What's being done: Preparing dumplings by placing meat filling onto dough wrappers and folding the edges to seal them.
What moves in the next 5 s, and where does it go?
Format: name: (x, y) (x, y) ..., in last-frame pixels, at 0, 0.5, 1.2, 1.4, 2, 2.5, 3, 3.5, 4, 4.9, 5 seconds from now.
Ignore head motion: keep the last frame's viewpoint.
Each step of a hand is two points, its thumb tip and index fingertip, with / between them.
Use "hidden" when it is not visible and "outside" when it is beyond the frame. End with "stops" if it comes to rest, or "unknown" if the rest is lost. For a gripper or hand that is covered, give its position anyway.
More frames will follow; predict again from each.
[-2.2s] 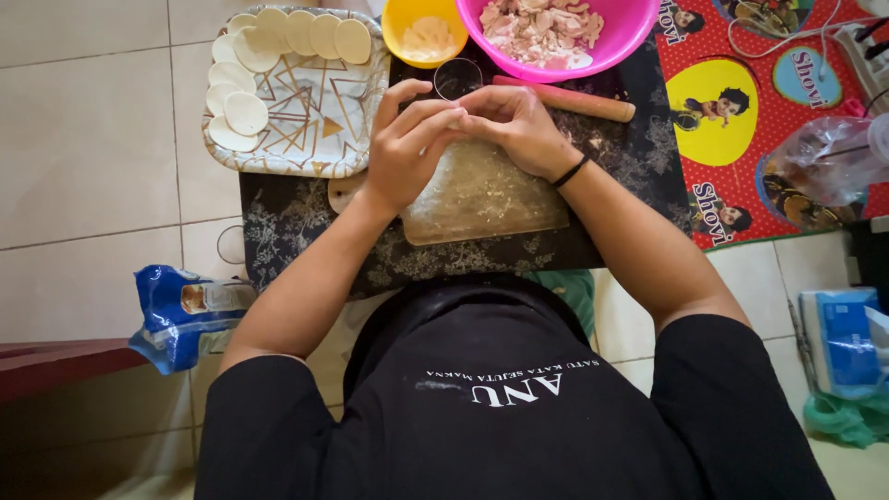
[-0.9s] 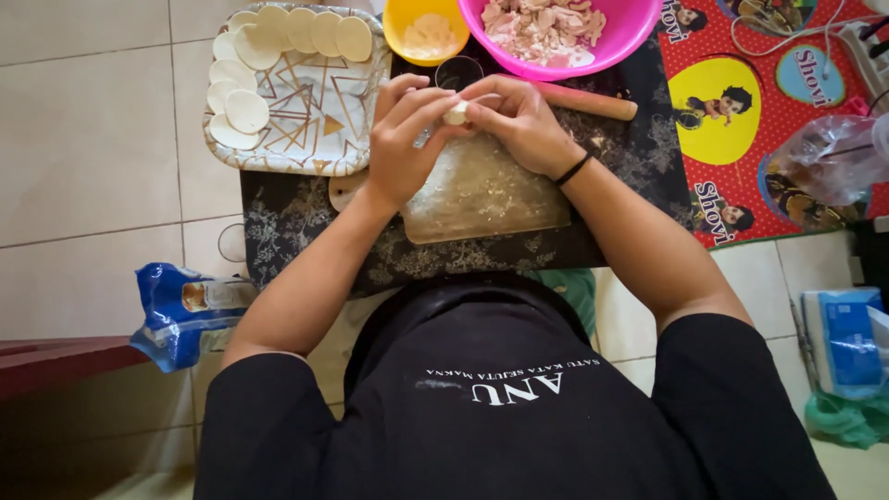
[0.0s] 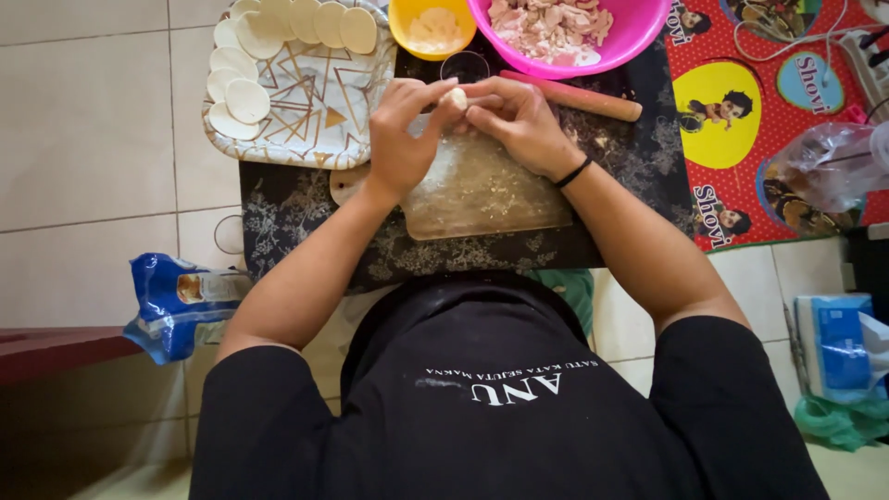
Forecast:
small piece of pale dough: (457, 100) (460, 108) (468, 112) (466, 116) (461, 123) (459, 119) (464, 118) (465, 109) (467, 114) stops
left hand: (456, 104)/(454, 83) (461, 116)/(462, 97) (464, 118)/(469, 101) (472, 126)/(471, 109) (466, 122)/(470, 107) (468, 120)/(475, 102) (474, 123)/(474, 102) (464, 114)/(465, 96) (472, 122)/(472, 99) stops
right hand: (468, 116)/(457, 95) (467, 120)/(461, 97) (474, 112)/(470, 107) (474, 120)/(472, 112) (465, 125)/(473, 119) (472, 117)/(470, 103) (471, 117)/(470, 112) (475, 116)/(467, 102) (480, 117)/(471, 102) (478, 112)/(478, 108) (476, 115)/(478, 108)

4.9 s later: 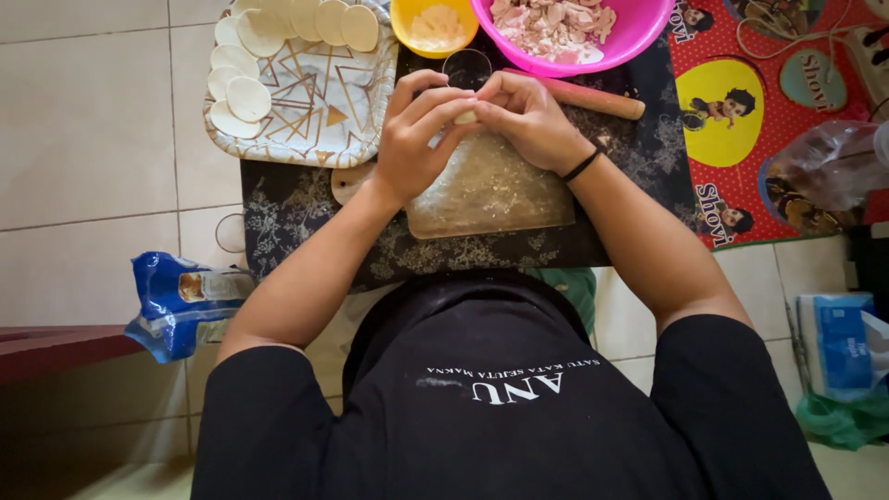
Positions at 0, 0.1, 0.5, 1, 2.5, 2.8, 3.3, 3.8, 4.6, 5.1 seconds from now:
left hand: (476, 122)/(476, 102) (475, 120)/(476, 100) (472, 121)/(479, 100) (475, 124)/(480, 108) (469, 115)/(471, 107) (473, 121)/(474, 117) (468, 119)/(468, 104) (472, 122)/(477, 112) (477, 125)/(480, 112) (478, 126)/(478, 121)
right hand: (478, 111)/(478, 107) (476, 114)/(478, 107) (474, 123)/(467, 89) (470, 127)/(463, 94) (474, 122)/(467, 74) (472, 128)/(463, 84) (479, 115)/(469, 76) (470, 127)/(464, 74) (472, 131)/(461, 81) (469, 134)/(460, 100)

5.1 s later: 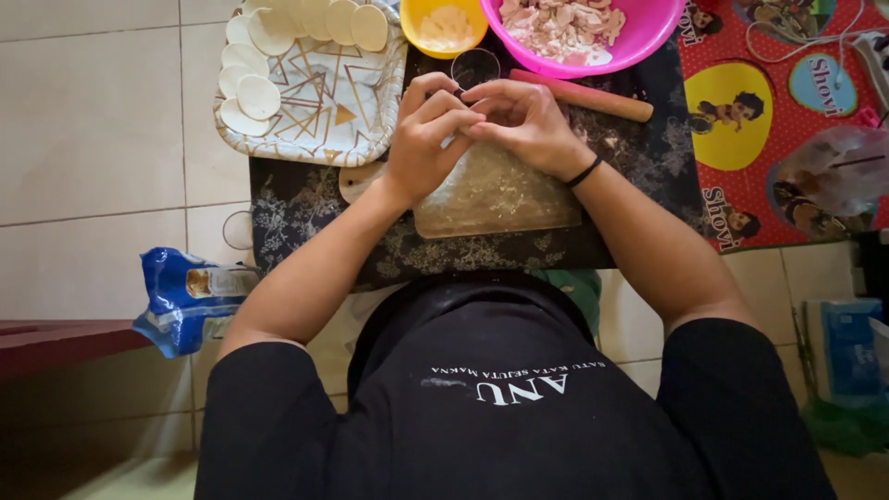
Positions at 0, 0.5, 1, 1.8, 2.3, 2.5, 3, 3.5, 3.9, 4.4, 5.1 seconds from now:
right hand: (472, 134)/(463, 100) (473, 129)/(463, 81) (467, 133)/(457, 94) (477, 132)/(460, 89) (475, 124)/(461, 71) (473, 135)/(459, 79) (474, 125)/(462, 78) (477, 125)/(462, 79) (481, 121)/(460, 78) (475, 124)/(463, 77) (475, 131)/(462, 85)

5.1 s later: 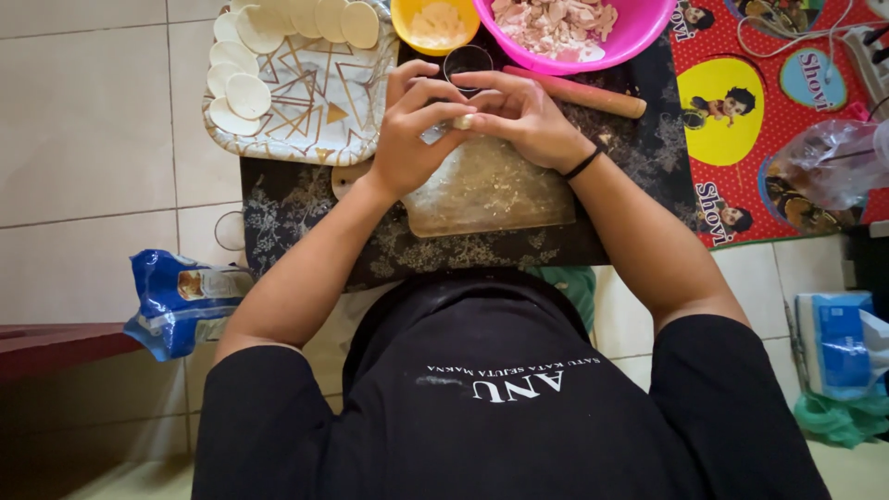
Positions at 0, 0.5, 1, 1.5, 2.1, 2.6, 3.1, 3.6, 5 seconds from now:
left hand: (475, 128)/(473, 115) (471, 126)/(471, 111) (475, 124)/(472, 115) (458, 113)/(458, 109) (463, 119)/(471, 104) (469, 121)/(467, 124) (474, 122)/(475, 111) (470, 125)/(474, 118) (474, 118)/(477, 113)
right hand: (472, 128)/(458, 81) (464, 130)/(454, 80) (470, 130)/(459, 77) (480, 134)/(459, 103) (466, 129)/(457, 110) (464, 134)/(456, 98) (474, 130)/(461, 84) stops

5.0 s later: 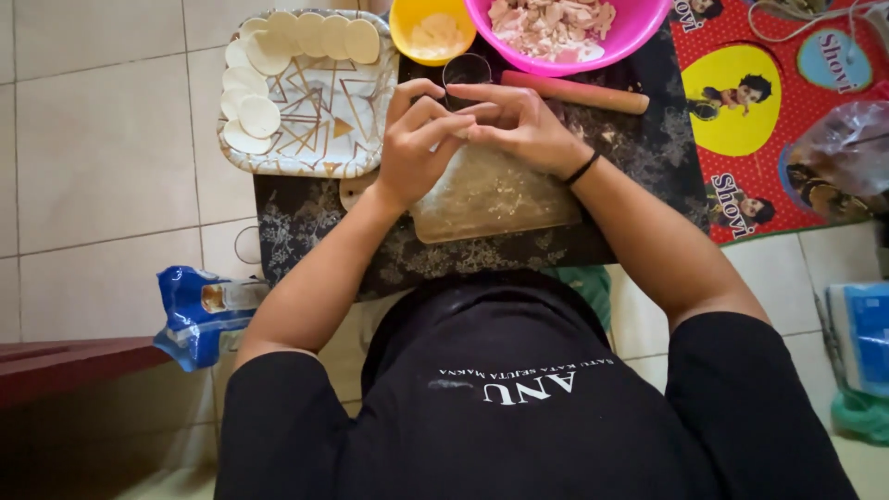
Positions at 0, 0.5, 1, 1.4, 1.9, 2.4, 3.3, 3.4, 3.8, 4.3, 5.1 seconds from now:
small piece of pale dough: (463, 133) (464, 131) (460, 130) (458, 130) (457, 127) (464, 131) (465, 134) (465, 132) (457, 116) (469, 129) (461, 117)
left hand: (472, 126)/(473, 122) (470, 124)/(471, 118) (470, 128)/(470, 129) (466, 125)/(469, 119) (471, 126)/(472, 114) (472, 131)/(470, 121) (473, 134)/(468, 130) (473, 134)/(469, 129) (462, 118)/(459, 105) (468, 136)/(461, 125) (461, 126)/(458, 110)
right hand: (473, 138)/(453, 93) (470, 132)/(457, 83) (470, 135)/(455, 89) (471, 134)/(455, 90) (466, 130)/(454, 84) (468, 131)/(457, 89) (470, 135)/(450, 98) (471, 133)/(453, 97) (470, 125)/(461, 106) (467, 148)/(456, 121) (461, 133)/(461, 112)

